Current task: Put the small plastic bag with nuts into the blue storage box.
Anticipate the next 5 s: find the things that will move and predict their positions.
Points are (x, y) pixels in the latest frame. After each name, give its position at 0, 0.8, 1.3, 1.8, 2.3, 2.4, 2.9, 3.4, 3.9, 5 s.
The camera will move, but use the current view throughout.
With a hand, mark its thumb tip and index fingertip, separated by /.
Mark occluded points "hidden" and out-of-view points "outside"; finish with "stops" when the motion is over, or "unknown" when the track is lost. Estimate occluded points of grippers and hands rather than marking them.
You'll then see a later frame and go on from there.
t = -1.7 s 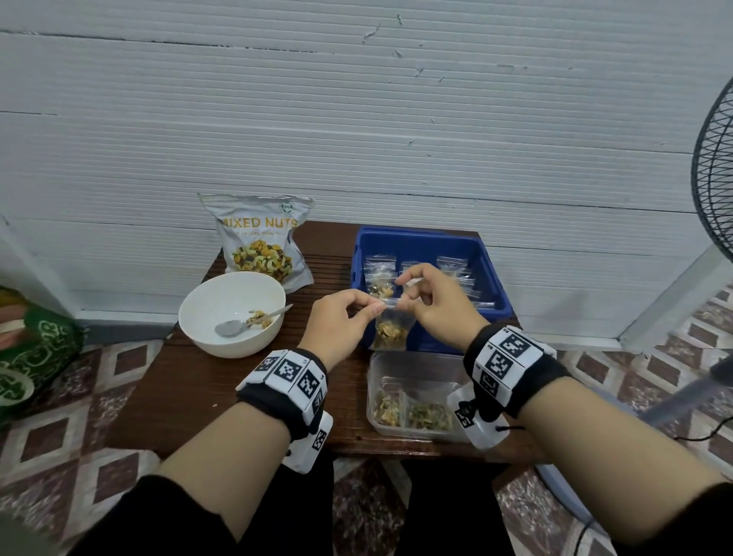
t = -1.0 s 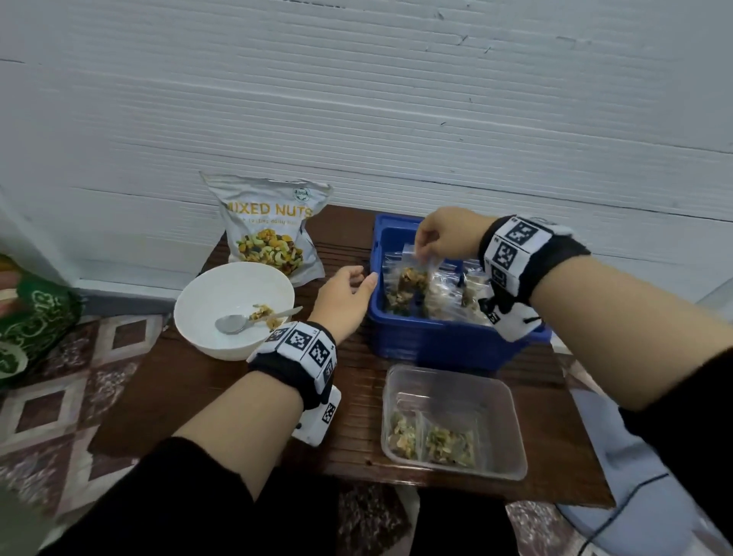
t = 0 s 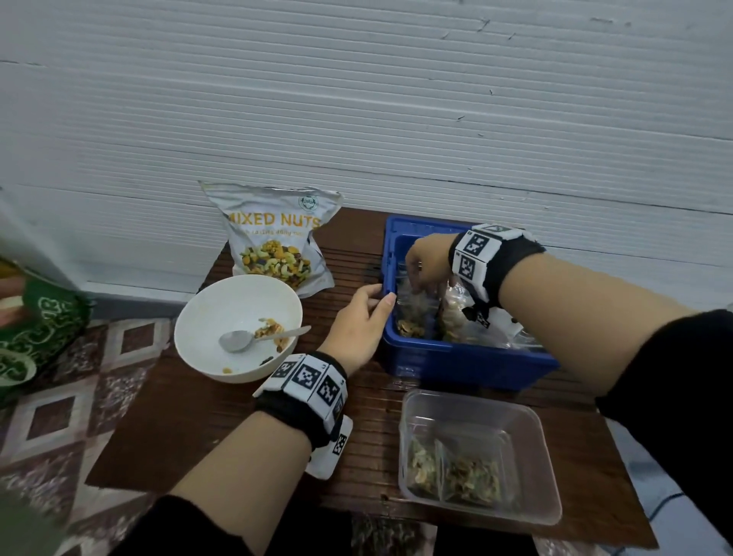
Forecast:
small plastic bag of nuts: (423, 465) (423, 465) (421, 422) (430, 404) (433, 409) (440, 399) (436, 386) (434, 300) (416, 316) hidden
left hand: (390, 295)/(382, 287) (387, 339)/(380, 336) (421, 384)/(401, 394) (418, 389)/(411, 396) (433, 394)/(430, 390) (431, 392)/(428, 391) (424, 366)/(420, 376) (381, 307)/(381, 293) (384, 296)/(381, 284) (395, 326)/(380, 308)
right hand: (414, 291)/(417, 290) (422, 433)/(399, 435) (440, 394)/(439, 404) (447, 382)/(454, 371) (444, 385)/(450, 364) (449, 378)/(454, 363) (445, 359)/(442, 365) (446, 277)/(444, 281) (426, 306)/(417, 308) (429, 368)/(423, 368)

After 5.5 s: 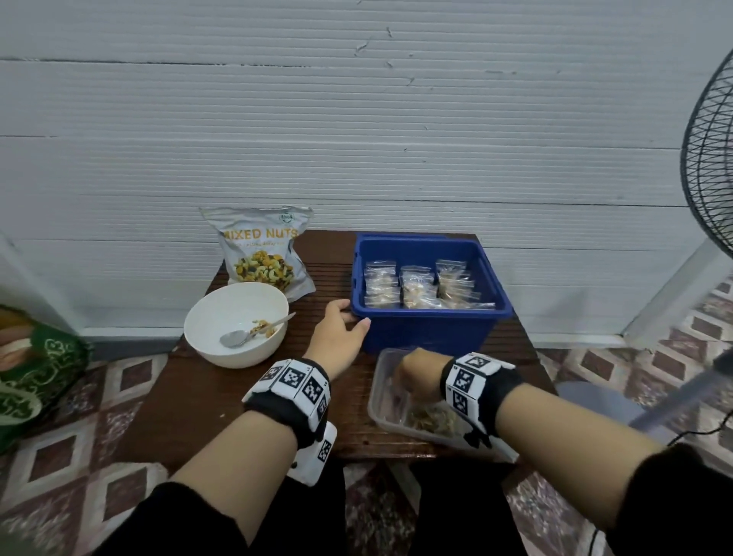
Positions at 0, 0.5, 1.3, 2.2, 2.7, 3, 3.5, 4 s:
small plastic bag of nuts: (428, 418) (404, 355) (384, 330) (385, 329) (395, 268) (388, 296) hidden hidden
left hand: (365, 320)/(348, 304) (374, 300)/(374, 302) (378, 309)/(377, 314) (377, 310)/(377, 312) (339, 284)/(346, 287) (342, 286)/(345, 282) (346, 287)/(345, 281) (350, 288)/(348, 282)
right hand: (402, 394)/(400, 389) (415, 338)/(412, 341) (398, 304)/(401, 309) (389, 308)/(393, 313) (398, 242)/(400, 247) (387, 276)/(383, 281) (382, 301)/(377, 306) (387, 309)/(377, 312)

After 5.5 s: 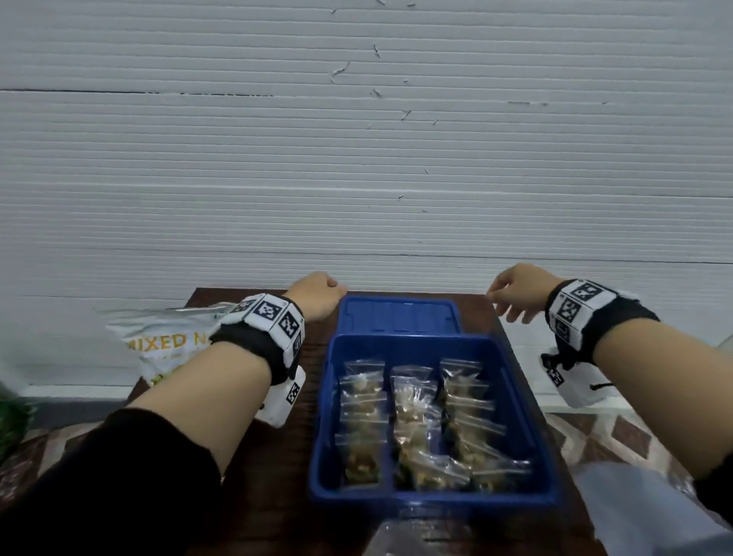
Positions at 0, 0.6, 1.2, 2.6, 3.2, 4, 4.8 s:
blue box lid with handle: (400, 318) (400, 321) (419, 274) (428, 411) (422, 351) stops
blue storage box: (426, 424) (426, 424) (426, 424) (424, 461) (420, 401) stops
clear plastic container: (418, 540) (418, 540) (418, 540) (418, 540) (418, 540) (418, 540) (433, 488)
left hand: (346, 289)/(338, 296) (350, 323)/(339, 331) (356, 279)/(348, 250) (337, 418)/(318, 419) (341, 360)/(328, 369) (323, 419)/(325, 457) outside/(290, 532)
right hand: (488, 299)/(490, 306) (459, 343)/(467, 346) (484, 288)/(485, 266) (527, 425)/(526, 399) (510, 362)/(509, 343) (455, 463)/(471, 465) outside/(473, 545)

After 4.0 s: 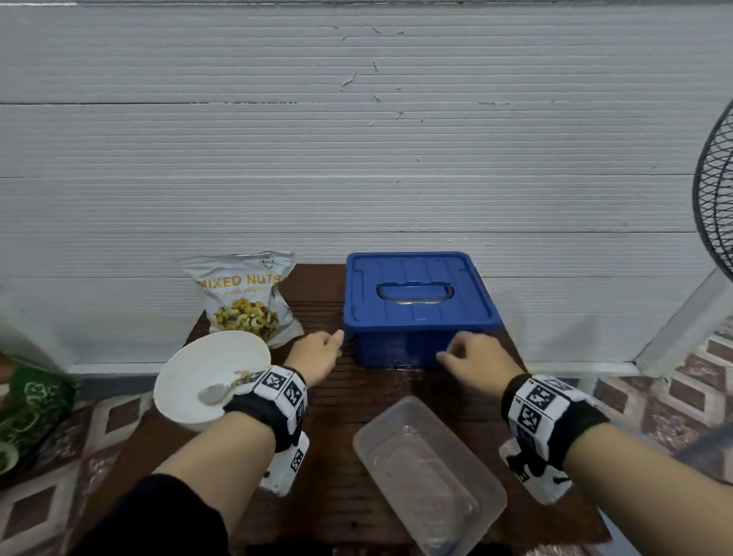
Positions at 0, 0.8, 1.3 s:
clear plastic container: (429, 476) (432, 382) (432, 370)
left hand: (341, 331)/(343, 358) (317, 430)/(318, 418) (316, 426)/(317, 420)
right hand: (438, 355)/(450, 358) (454, 431)/(454, 419) (429, 414)/(455, 402)

